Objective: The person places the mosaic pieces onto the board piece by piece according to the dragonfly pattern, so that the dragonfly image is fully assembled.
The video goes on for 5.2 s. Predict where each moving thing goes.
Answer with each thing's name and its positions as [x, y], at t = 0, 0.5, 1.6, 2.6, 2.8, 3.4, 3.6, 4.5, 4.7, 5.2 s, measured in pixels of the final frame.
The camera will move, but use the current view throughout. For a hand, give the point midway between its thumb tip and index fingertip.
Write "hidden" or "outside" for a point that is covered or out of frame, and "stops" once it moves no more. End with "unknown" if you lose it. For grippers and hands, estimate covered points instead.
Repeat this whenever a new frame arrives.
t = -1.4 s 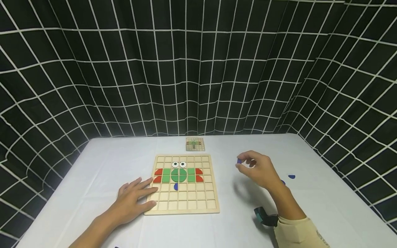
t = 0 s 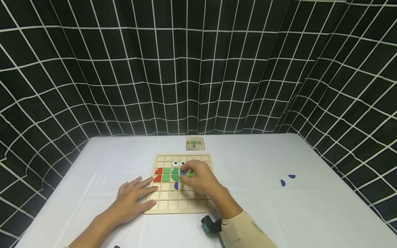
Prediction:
blue semicircle mosaic piece: [182, 173] [180, 183] stops
right hand: [184, 175] [182, 184] [186, 182] [231, 159] [246, 158] [283, 160] [294, 162] [295, 177] stops

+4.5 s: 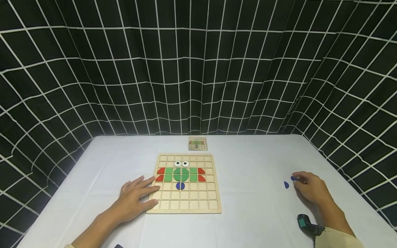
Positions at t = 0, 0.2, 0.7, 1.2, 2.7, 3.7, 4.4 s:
blue semicircle mosaic piece: [295, 178] [292, 179] [292, 178] [293, 174] [203, 179] [177, 193] [178, 195]
right hand: [299, 180] [298, 180] [299, 181] [299, 176] [208, 181] [180, 195] [181, 196]

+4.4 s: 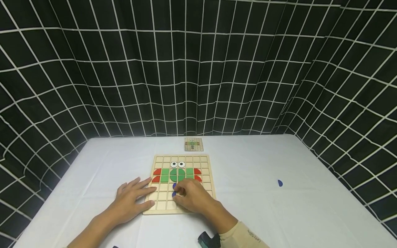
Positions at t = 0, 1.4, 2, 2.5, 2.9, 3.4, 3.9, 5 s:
blue semicircle mosaic piece: [280, 183] [280, 183] [280, 183] [280, 183] [281, 183] [282, 181] [269, 173] [204, 178]
right hand: [178, 196] [269, 158] [285, 169] [284, 180] [284, 183] [285, 183] [271, 176] [207, 180]

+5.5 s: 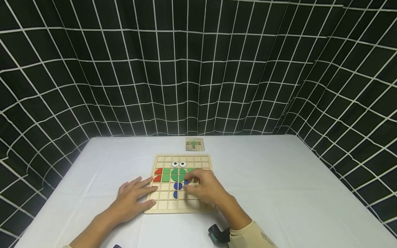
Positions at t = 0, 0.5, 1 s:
blue semicircle mosaic piece: [186, 183] [180, 192] [179, 193]
right hand: [188, 185] [183, 194] [182, 196]

